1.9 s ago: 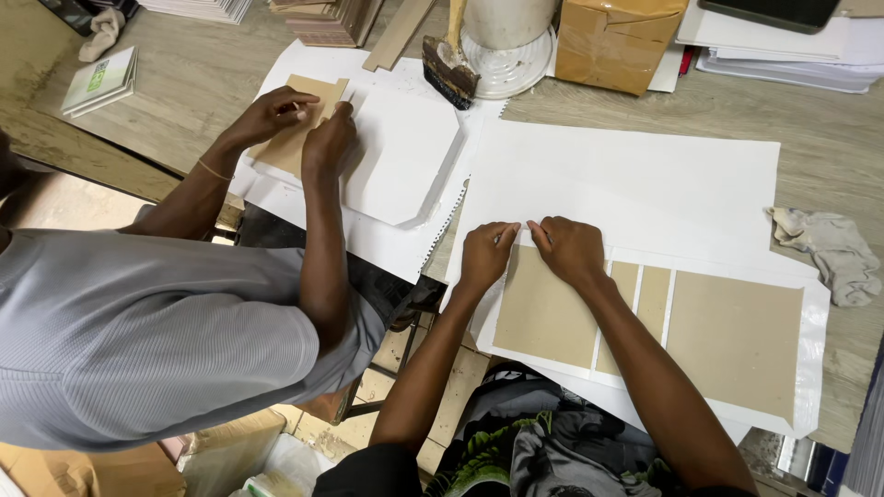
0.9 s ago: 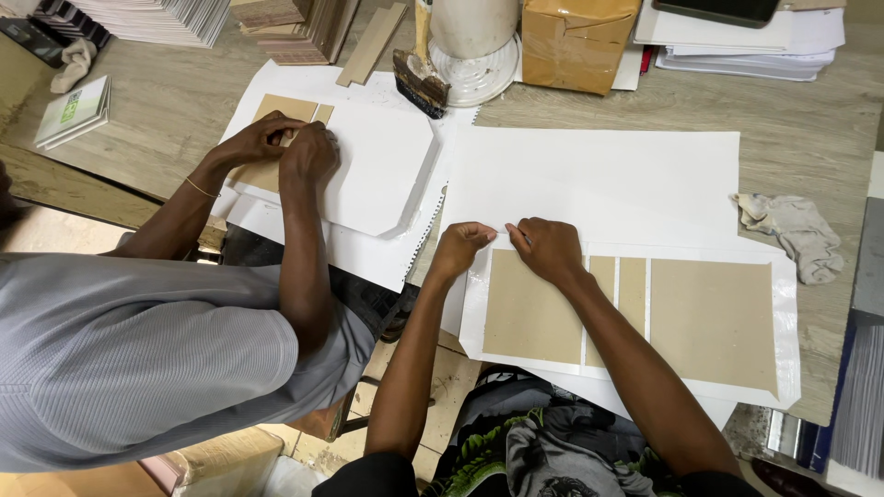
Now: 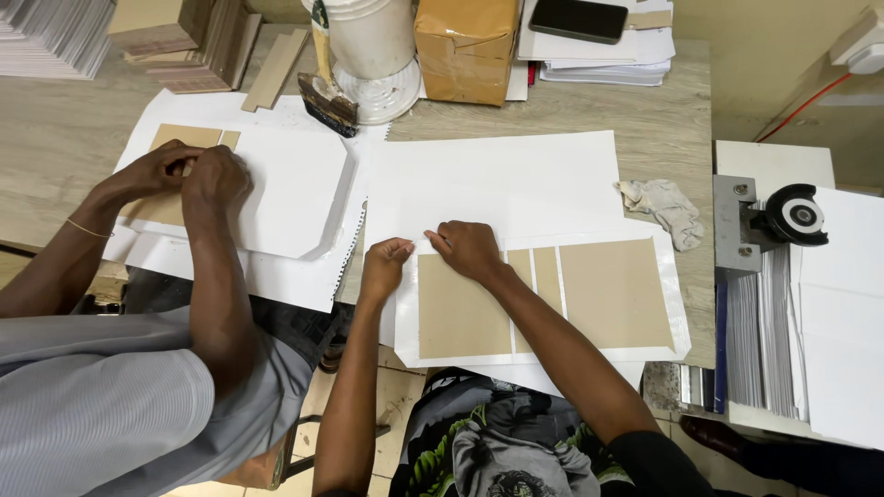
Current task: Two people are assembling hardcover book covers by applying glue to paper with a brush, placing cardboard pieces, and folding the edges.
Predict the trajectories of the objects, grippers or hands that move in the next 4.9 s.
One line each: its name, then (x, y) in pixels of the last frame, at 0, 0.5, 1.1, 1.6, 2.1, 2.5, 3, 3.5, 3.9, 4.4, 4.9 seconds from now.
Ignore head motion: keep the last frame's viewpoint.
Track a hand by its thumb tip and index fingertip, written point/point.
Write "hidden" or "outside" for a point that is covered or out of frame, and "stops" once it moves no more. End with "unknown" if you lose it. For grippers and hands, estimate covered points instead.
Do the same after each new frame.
white paper book cover with cardboard panels: (541, 297) (546, 301) (537, 281) (379, 312) (460, 333) (470, 340) (449, 321) (433, 321) (435, 322) (443, 320) (462, 332)
taped brown box: (466, 48) (466, 48) (466, 48) (466, 48) (466, 48) (466, 48) (466, 48) (446, 55) (449, 69) (461, 59) (461, 59)
left hand: (412, 245)/(419, 246) (380, 244)/(403, 251) (414, 350)/(421, 331) (229, 296)/(226, 274) (507, 268)/(508, 268) (529, 267)/(526, 273) (447, 250)/(450, 248) (442, 249)/(446, 248) (445, 249)/(447, 250) (448, 248)/(449, 247) (492, 269)/(493, 266)
right hand: (428, 233)/(447, 247) (415, 242)/(412, 244) (419, 194)/(417, 201) (451, 254)/(441, 249) (570, 373)/(565, 378) (579, 345)/(583, 367) (515, 203)/(508, 204) (504, 87)/(483, 98) (513, 91)/(488, 85) (535, 156)/(523, 165) (525, 272)/(521, 246)

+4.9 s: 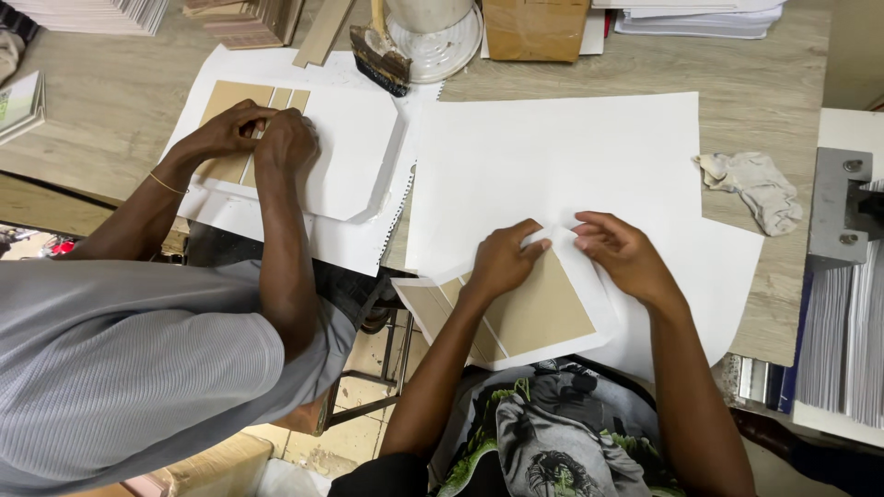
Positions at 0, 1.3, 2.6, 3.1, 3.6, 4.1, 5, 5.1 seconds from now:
white paper book cover with cardboard panels: (508, 304) (519, 311) (536, 260) (504, 253) (497, 246) (495, 245) (502, 257) (501, 256)
crumpled grey cloth: (754, 186) (754, 186) (754, 186) (754, 186) (754, 186) (610, 195) (559, 139) (586, 177)
left hand: (545, 240)/(546, 236) (562, 244)/(559, 259) (569, 167)/(579, 144) (608, 231)/(627, 211) (617, 248)/(641, 219) (608, 235)/(617, 230) (560, 205)/(564, 198) (553, 203)/(559, 195)
right hand: (581, 245)/(578, 217) (582, 252)/(574, 250) (652, 214)/(661, 202) (614, 257)/(632, 228) (615, 260)/(627, 230) (627, 211)/(625, 205) (582, 157)/(578, 158) (604, 196)/(610, 203)

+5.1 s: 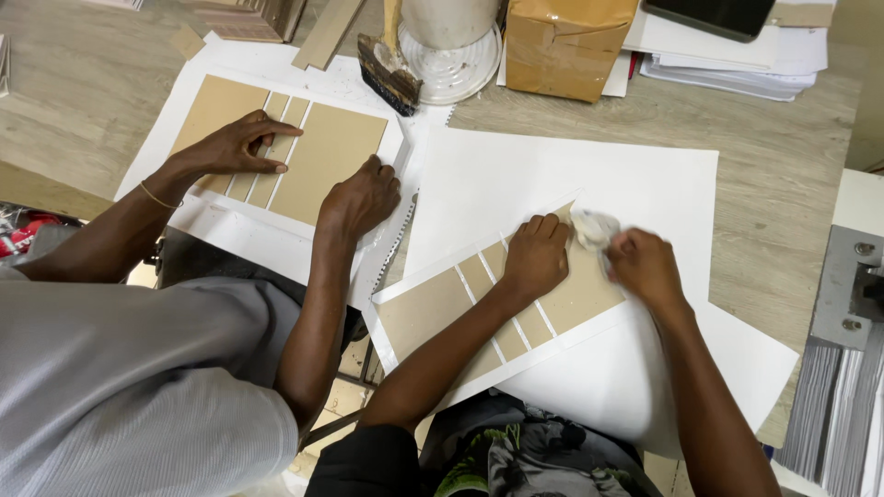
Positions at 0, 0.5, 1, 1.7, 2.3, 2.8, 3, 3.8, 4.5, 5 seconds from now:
white paper book cover with cardboard panels: (497, 297) (493, 306) (490, 302) (494, 303) (515, 300) (514, 320) (534, 331) (561, 381) (548, 357) (546, 344)
crumpled grey cloth: (594, 229) (545, 188) (638, 298) (739, 268) stops
left hand: (557, 248)/(563, 240) (551, 246)/(564, 240) (489, 270)/(500, 249) (401, 356)/(387, 332) (358, 309)/(353, 289) (560, 242)/(583, 259) (603, 254)/(632, 220) (674, 317)/(657, 328) (635, 258)/(639, 274) (619, 229)/(580, 244)
right hand: (610, 248)/(615, 255) (572, 202)/(566, 203) (660, 317)/(656, 315) (636, 264)/(642, 242) (648, 326)/(655, 310) (650, 354)/(672, 313) (658, 330)/(658, 348) (689, 307)/(672, 312) (774, 354)/(739, 335) (701, 372)/(682, 390)

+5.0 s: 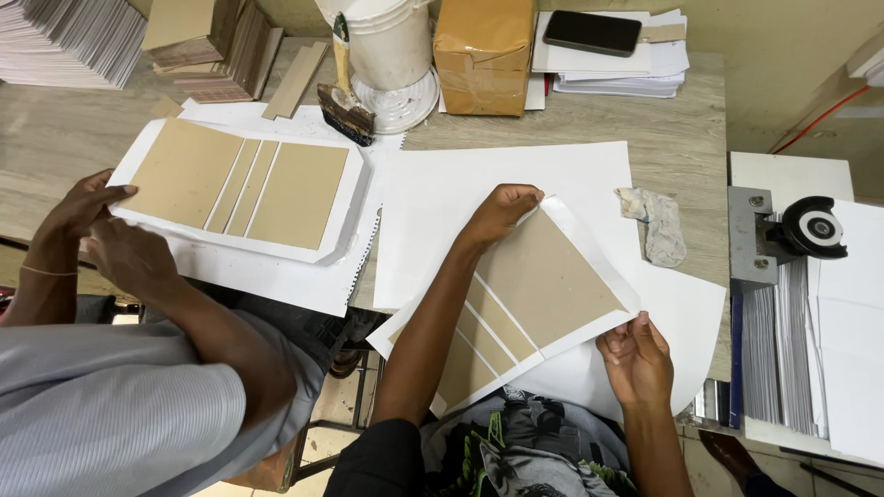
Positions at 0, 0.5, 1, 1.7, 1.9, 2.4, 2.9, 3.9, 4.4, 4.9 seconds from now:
white paper book cover with cardboard panels: (504, 306) (502, 306) (512, 284) (507, 298) (500, 289) (506, 297) (504, 295) (497, 302) (621, 355) (633, 452)
crumpled grey cloth: (656, 222) (656, 222) (656, 222) (656, 222) (656, 222) (585, 232) (534, 172) (573, 167) (597, 161) (597, 161)
left hand: (543, 191)/(515, 209) (527, 192)/(537, 204) (534, 169)/(547, 176) (560, 254)/(574, 238) (572, 271)/(590, 256) (562, 274)/(566, 241) (547, 261)/(547, 241) (510, 245)/(506, 236) (522, 318)/(529, 308) (553, 374)/(564, 360)
right hand: (641, 312)/(630, 332) (656, 313)/(618, 324) (638, 288)/(629, 281) (584, 292)/(609, 273) (585, 289)/(604, 274) (603, 280)/(600, 276) (537, 209)/(532, 209) (577, 208)/(578, 181) (729, 328)/(698, 319) (716, 370)/(699, 363)

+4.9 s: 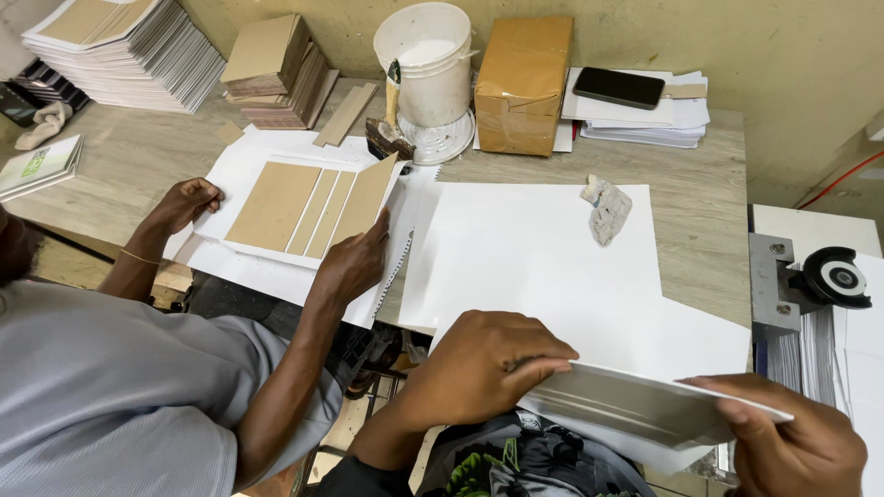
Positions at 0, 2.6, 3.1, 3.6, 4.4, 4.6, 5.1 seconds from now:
white paper book cover with cardboard panels: (635, 400) hidden (854, 367) stops
white paper book cover with cardboard panels: (309, 210) (309, 210) (309, 210) (579, 269) (561, 319) (561, 317) (557, 328)
left hand: (569, 371)/(579, 361) (678, 264)/(701, 280) (441, 122)/(444, 110) (472, 255)/(471, 250) (454, 270)/(452, 255) (461, 246)/(455, 232) (475, 261)/(479, 244)

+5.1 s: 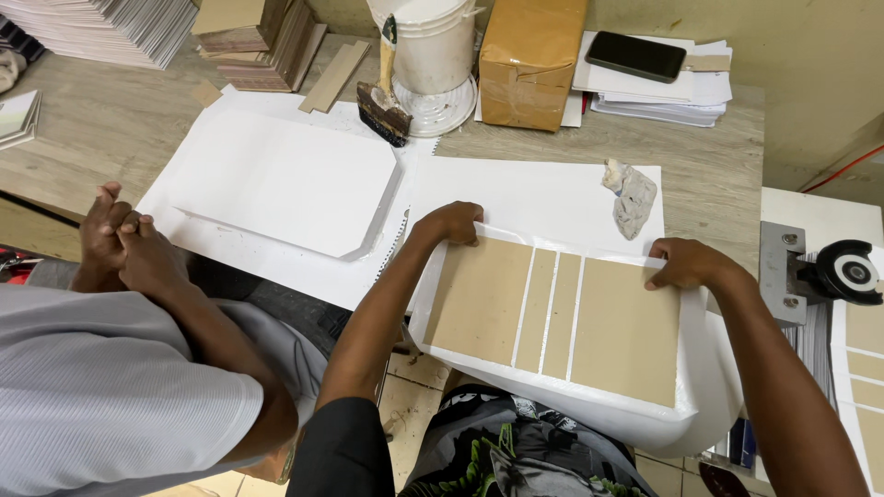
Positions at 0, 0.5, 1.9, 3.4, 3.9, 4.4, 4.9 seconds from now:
white paper book cover with cardboard panels: (555, 313) (549, 293) (544, 296) (554, 297) (549, 303) (543, 295) (547, 303)
crumpled grey cloth: (630, 196) (630, 196) (631, 202) (609, 211) (538, 187) (607, 211) (461, 169)
left hand: (473, 243)/(477, 224) (474, 221)/(476, 211) (608, 275)/(607, 261) (515, 240)/(500, 209) (499, 245)/(506, 225) (490, 240)/(486, 234) (475, 241)/(479, 239)
right hand: (650, 285)/(657, 269) (647, 271)/(650, 257) (618, 254)/(613, 250) (578, 247)/(577, 244) (510, 228)/(510, 226) (584, 256)/(585, 261) (453, 213)/(450, 206)

